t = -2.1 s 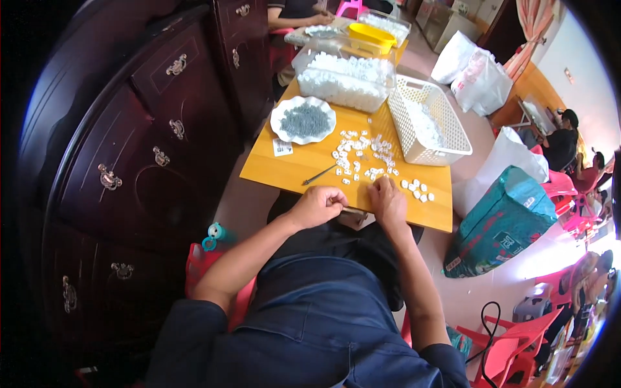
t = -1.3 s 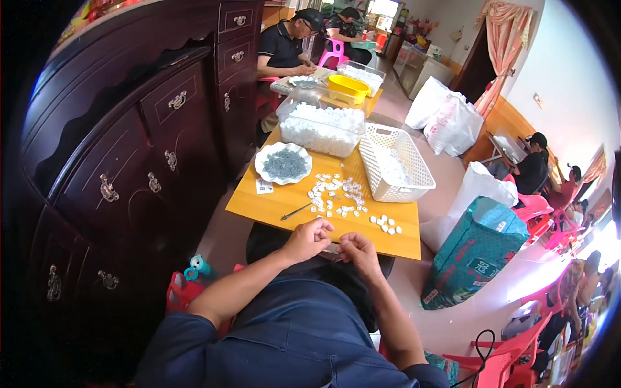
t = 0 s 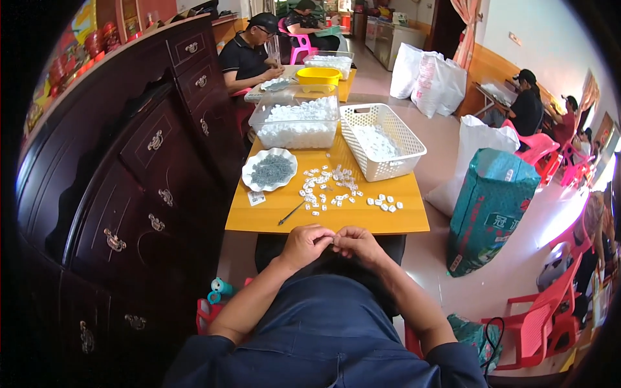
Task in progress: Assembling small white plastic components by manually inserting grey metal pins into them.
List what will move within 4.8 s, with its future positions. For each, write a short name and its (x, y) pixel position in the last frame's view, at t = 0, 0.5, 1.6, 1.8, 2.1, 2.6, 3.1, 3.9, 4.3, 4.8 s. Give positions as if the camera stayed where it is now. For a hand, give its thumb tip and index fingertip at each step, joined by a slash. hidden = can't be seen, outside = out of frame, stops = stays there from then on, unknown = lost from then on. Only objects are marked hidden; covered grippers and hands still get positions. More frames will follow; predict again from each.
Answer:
small white plastic shell: (336, 240) (337, 243) (332, 236) (332, 236) (332, 237) (331, 237) (342, 225) stops
right hand: (337, 241)/(335, 242) (340, 230)/(337, 235) (338, 230)/(336, 233) (337, 231)/(336, 234) (335, 233)/(335, 236) (333, 234)/(333, 236) (343, 225)/(343, 227) (341, 225)/(338, 223) stops

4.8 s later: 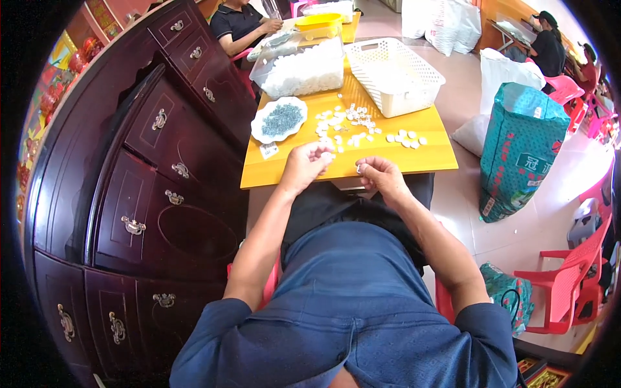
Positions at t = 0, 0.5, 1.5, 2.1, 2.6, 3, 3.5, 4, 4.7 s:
small white plastic shell: (359, 169) (355, 175) (357, 172) (355, 174) (354, 175) (352, 176) (352, 176) (350, 177) (348, 179)
small white plastic cap: (331, 156) (339, 174) (341, 173) (342, 171) (344, 171) (344, 173) (346, 173) (348, 177) (347, 179)
left hand: (330, 158)/(331, 152) (344, 181)/(340, 170) (340, 172)/(342, 170) (342, 176)/(344, 167) (344, 176)/(344, 168) (343, 176)/(344, 167) (344, 177)/(347, 169) (348, 180)/(350, 172) (353, 185)/(350, 171)
right hand: (361, 166)/(358, 166) (358, 173)/(353, 172) (361, 169)/(357, 169) (359, 171)/(355, 171) (357, 173)/(353, 172) (356, 174)/(352, 173) (356, 174)/(352, 174) stops

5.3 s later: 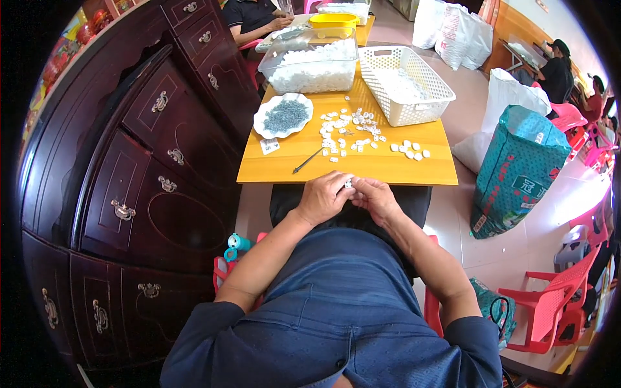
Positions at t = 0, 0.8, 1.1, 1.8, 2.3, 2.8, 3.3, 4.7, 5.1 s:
small white plastic shell: (348, 184) (348, 183) (349, 182) (351, 183) (389, 170) (419, 160) hidden (418, 159) (418, 159)
small white plastic cap: (347, 183) (347, 182) (348, 181) (350, 182) (388, 170) (419, 160) hidden (418, 159) (418, 159)
left hand: (352, 189)/(352, 176) (352, 186)/(352, 176) (352, 186)/(351, 177) (353, 189)/(352, 181) (348, 143)/(347, 142) (347, 126)/(348, 125) (350, 128)/(349, 128) (337, 180)/(335, 178) (347, 190)/(344, 187)
right hand: (356, 179)/(350, 184) (355, 178)/(351, 187) (356, 178)/(351, 187) (358, 180)/(355, 187) (410, 166)/(415, 169) (420, 159)/(429, 164) (403, 141)/(409, 145) (361, 163)/(363, 165) (355, 187)/(357, 191)

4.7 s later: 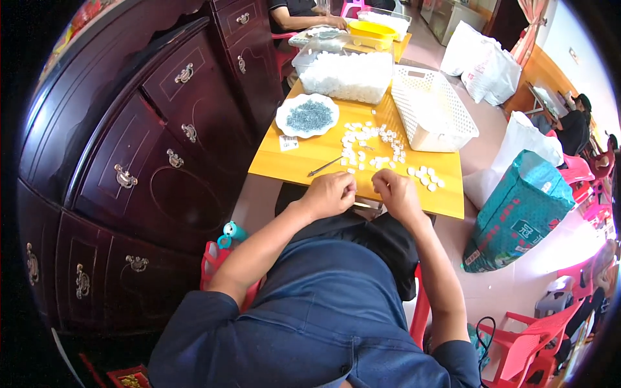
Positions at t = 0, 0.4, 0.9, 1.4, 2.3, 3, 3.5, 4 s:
small white plastic shell: hidden (364, 207) (366, 204) (363, 201) (362, 198) (362, 199) (361, 197) (365, 192)
left hand: (351, 191)/(349, 189) (358, 203)/(356, 200) (363, 200)/(362, 196) (360, 196)/(358, 195) (358, 192)/(357, 195) (358, 195)/(357, 197) (356, 192)/(356, 192) (344, 145)/(347, 143)
right hand: (378, 180)/(379, 182) (367, 202)/(368, 206) (370, 198)/(367, 204) (367, 197)/(363, 199) (366, 199)/(366, 190) (364, 199)/(371, 193) (363, 198)/(369, 193) (369, 193)/(373, 186)

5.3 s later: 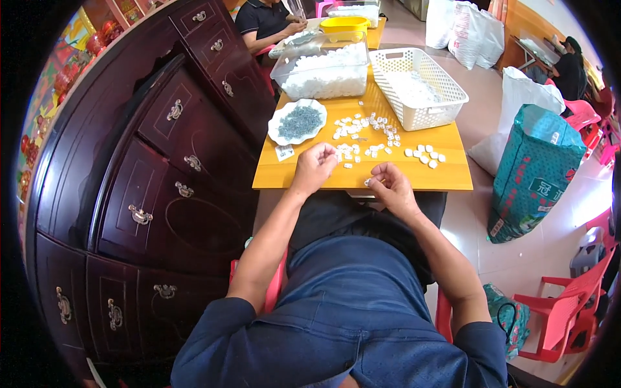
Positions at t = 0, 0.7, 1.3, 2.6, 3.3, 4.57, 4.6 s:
small white plastic cap: (337, 155) (346, 173) (348, 173) (357, 179) (362, 182) stops
left hand: (335, 157)/(335, 156) (345, 174)/(349, 169) (349, 178)/(351, 169) (357, 185)/(361, 175) (359, 187)/(364, 180) (363, 192)/(363, 182) (362, 192)/(362, 182)
right hand: (371, 183)/(373, 175) (371, 182)/(374, 175) (371, 182)/(374, 175) (367, 185)/(368, 178) (367, 185)/(366, 185) (368, 180)/(364, 191) (368, 180)/(364, 191)

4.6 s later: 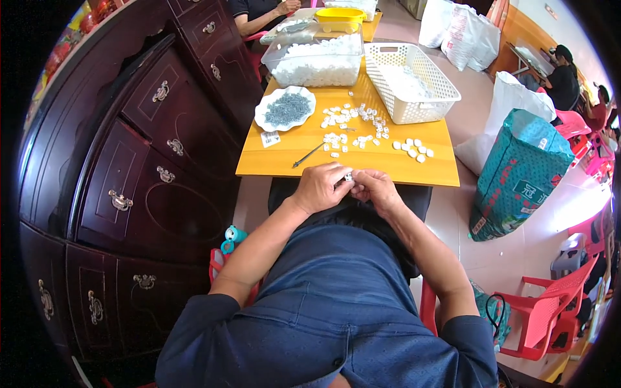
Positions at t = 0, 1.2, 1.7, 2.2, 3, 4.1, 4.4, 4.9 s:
small white plastic shell: (348, 178) (392, 161) (414, 163) stops
small white plastic cap: (347, 176) (392, 161) (414, 163) stops
left hand: (350, 182)/(350, 172) (345, 145)/(345, 141) (355, 127)/(355, 127) (355, 128)/(352, 129) (353, 126)/(354, 127) (365, 162)/(368, 161) (363, 162)/(367, 163) (361, 160)/(363, 163)
right hand: (355, 170)/(351, 181) (396, 158)/(395, 166) (419, 159)/(423, 164) (420, 150)/(424, 156) (383, 160)/(389, 163) (373, 161)/(367, 166) stops

